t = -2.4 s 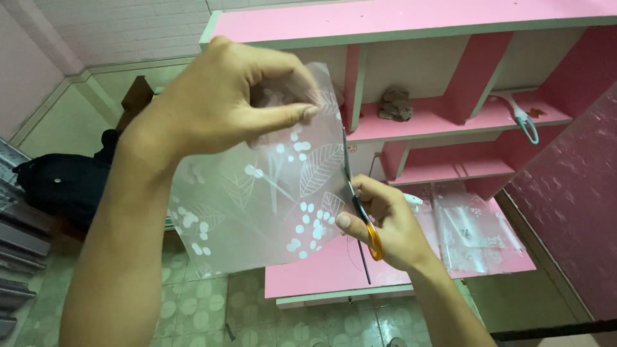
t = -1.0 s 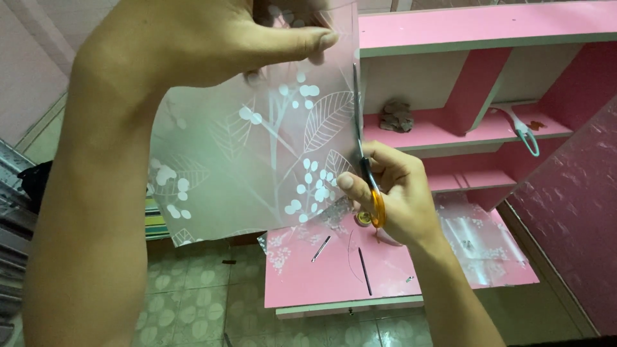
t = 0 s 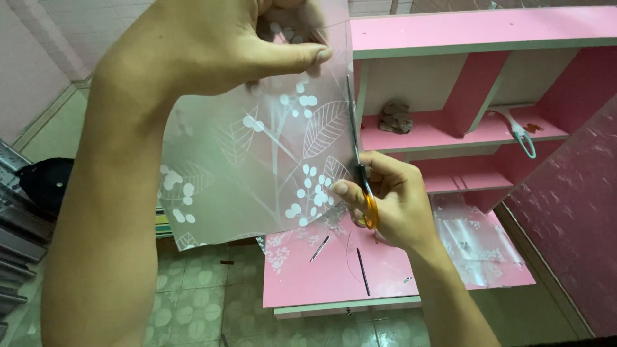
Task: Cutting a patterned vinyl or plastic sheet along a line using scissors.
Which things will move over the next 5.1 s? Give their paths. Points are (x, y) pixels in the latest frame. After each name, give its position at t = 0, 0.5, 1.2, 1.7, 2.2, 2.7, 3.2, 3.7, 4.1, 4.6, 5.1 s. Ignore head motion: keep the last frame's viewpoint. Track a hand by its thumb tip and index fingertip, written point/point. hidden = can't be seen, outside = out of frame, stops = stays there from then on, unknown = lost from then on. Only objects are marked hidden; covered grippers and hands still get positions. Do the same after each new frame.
frosted leaf-patterned vinyl sheet: (258, 137) (258, 139) (268, 158) (268, 158) (267, 160) (266, 161) (263, 162) (262, 161) (266, 173) (274, 184) (275, 188)
left hand: (322, 53)/(315, 63) (321, 57)/(318, 64) (332, 86)/(327, 89) (333, 89)/(330, 94) (336, 90)/(329, 90) (332, 78)/(323, 95) (332, 79)/(322, 95) (329, 80)/(318, 96) (335, 98)/(314, 112) (340, 110)/(328, 128) (340, 114)/(320, 133)
right hand: (335, 187)/(347, 189) (333, 188)/(347, 192) (340, 179)/(342, 174) (339, 178)/(340, 170) (336, 180)/(340, 173) (334, 181)/(341, 178) (332, 182)/(346, 183) (328, 181)/(344, 184) (334, 177)/(341, 176) stops

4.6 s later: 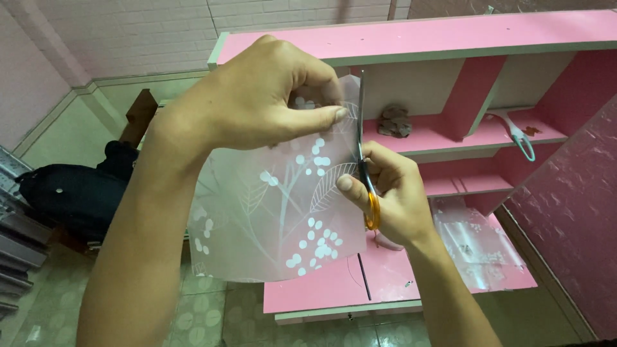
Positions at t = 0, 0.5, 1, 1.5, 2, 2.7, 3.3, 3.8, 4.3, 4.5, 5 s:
frosted leaf-patterned vinyl sheet: (276, 188) (276, 192) (274, 193) (273, 193) (274, 190) (270, 195) (294, 191) (282, 140) (304, 95) (315, 83) (314, 151)
orange and black scissors: (362, 166) (363, 167) (364, 170) (361, 170) (360, 169) (341, 185) (352, 201) (359, 210) (442, 74) (456, 28) (397, 89)
left hand: (340, 114)/(328, 132) (341, 118)/(321, 137) (340, 114)/(328, 134) (337, 115)/(319, 138) (337, 113)/(317, 135) (302, 143)/(296, 158) (270, 163)/(280, 159) (236, 118)/(238, 105) (236, 46)/(238, 33) (251, 23)/(250, 17) (264, 124)/(260, 124)
right hand: (338, 178)/(342, 175) (337, 180)/(341, 175) (336, 183)/(341, 179) (333, 185)/(347, 185) (332, 184)/(348, 186) (325, 194)/(329, 191) (330, 238)/(334, 230) (347, 214)/(358, 202) (402, 82)/(420, 74) (406, 31)/(435, 13) (360, 104)/(379, 93)

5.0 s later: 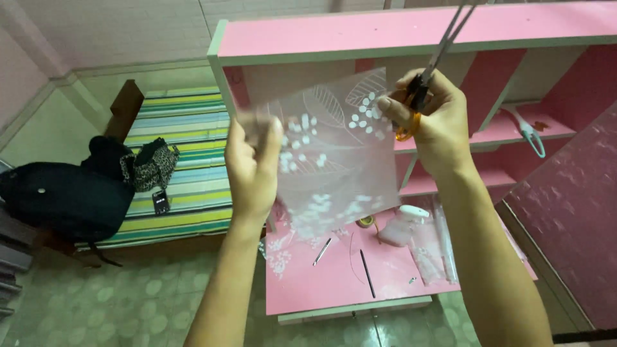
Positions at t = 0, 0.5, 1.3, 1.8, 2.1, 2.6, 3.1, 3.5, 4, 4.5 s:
frosted leaf-patterned vinyl sheet: (330, 152) (352, 187) (333, 119) (290, 111) (315, 111) stops
orange and black scissors: (420, 85) (369, 105) (441, 126) (417, 197) (408, 214) (415, 208) (420, 205) (418, 205) stops
left hand: (275, 124)/(270, 123) (325, 196)/(323, 199) (356, 198)/(314, 157) (372, 167)/(332, 136) (405, 170)/(361, 139) (403, 174)/(360, 142) (402, 171)/(358, 138) (403, 173)/(358, 140) (405, 174)/(361, 138) (408, 174)/(364, 137)
right hand: (379, 101)/(400, 89) (348, 135)/(363, 115) (392, 139)/(418, 127) (397, 210)/(384, 187) (392, 234)/(375, 202) (404, 227)/(384, 207) (410, 223)/(387, 206) (409, 224)/(386, 206) (404, 226)/(384, 205) (399, 224)/(386, 206)

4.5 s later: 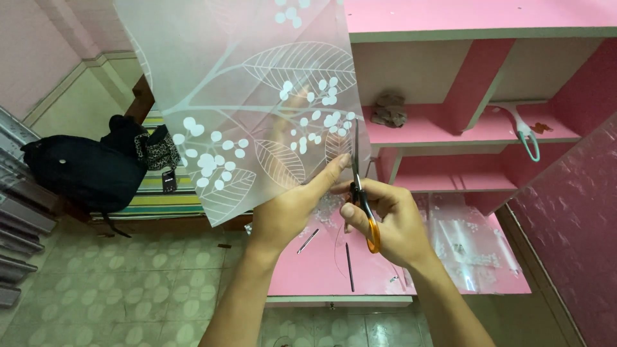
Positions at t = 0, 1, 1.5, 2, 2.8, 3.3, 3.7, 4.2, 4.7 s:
frosted leaf-patterned vinyl sheet: (248, 89) (244, 84) (244, 85) (243, 85) (257, 89) (266, 104) (262, 105) (256, 107) (254, 107)
left hand: (340, 154)/(300, 115) (344, 153)/(303, 109) (348, 151)/(308, 106) (349, 152)/(307, 103) (342, 144)/(305, 104) (343, 163)/(316, 124) (342, 164)/(315, 128) (341, 164)/(314, 128) (340, 165)/(308, 127)
right hand: (339, 207)/(333, 189) (339, 211)/(338, 194) (340, 212)/(339, 196) (338, 212)/(339, 196) (332, 202)/(330, 189) (337, 196)/(337, 192) (335, 195)/(337, 196) (333, 196)/(336, 202) (333, 201)/(339, 209)

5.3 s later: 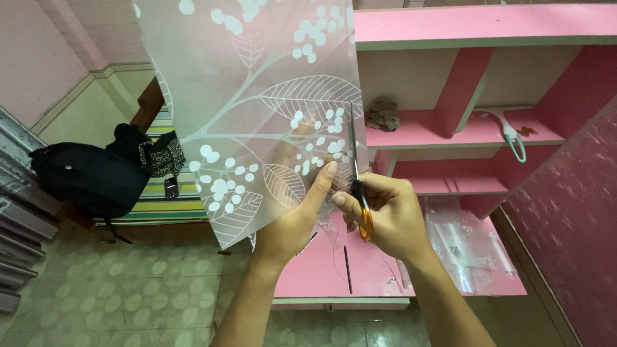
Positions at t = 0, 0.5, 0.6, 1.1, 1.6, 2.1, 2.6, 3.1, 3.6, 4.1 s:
frosted leaf-patterned vinyl sheet: (258, 106) (257, 108) (257, 108) (272, 118) (278, 129) (278, 128) (278, 127) (273, 126) (266, 129) (268, 136)
left hand: (337, 160)/(308, 127) (335, 160)/(311, 129) (334, 160)/(313, 130) (350, 184)/(327, 157) (343, 188)/(330, 161) (343, 190)/(327, 161) (342, 187)/(331, 165) (341, 185)/(328, 163) (335, 187)/(322, 162) (335, 259)/(294, 172)
right hand: (334, 197)/(343, 207) (335, 198)/(345, 207) (335, 197)/(345, 208) (335, 191)/(338, 195) (337, 187)/(343, 195) (338, 183)/(344, 194) (336, 185)/(341, 194) (330, 187)/(337, 197) (331, 186)/(339, 197) (334, 189)/(348, 200)

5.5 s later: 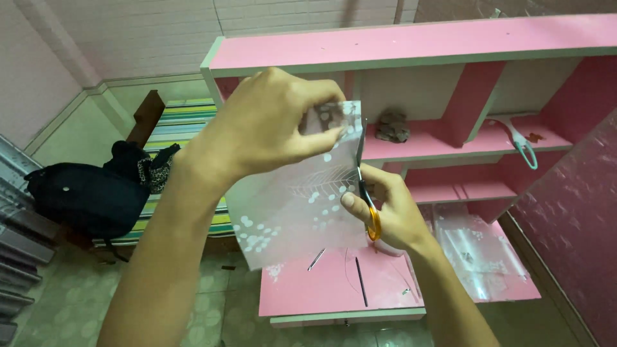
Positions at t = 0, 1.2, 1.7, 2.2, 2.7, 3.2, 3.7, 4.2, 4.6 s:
frosted leaf-patterned vinyl sheet: (294, 188) (268, 186) (273, 200) (274, 198) (274, 197) (272, 195) (271, 192) stops
orange and black scissors: (362, 185) (336, 188) (336, 189) (344, 194) stops
left hand: (337, 130)/(334, 119) (309, 140)/(303, 132) (316, 145)/(308, 146) (322, 141)/(312, 142) (322, 141)/(313, 126) (321, 139)/(311, 128) (319, 126)/(302, 129) stops
right hand: (340, 194)/(337, 193) (314, 199)/(337, 206) (317, 201)/(329, 207) (322, 204)/(337, 215) (323, 205)/(355, 219) (320, 206)/(357, 219) stops

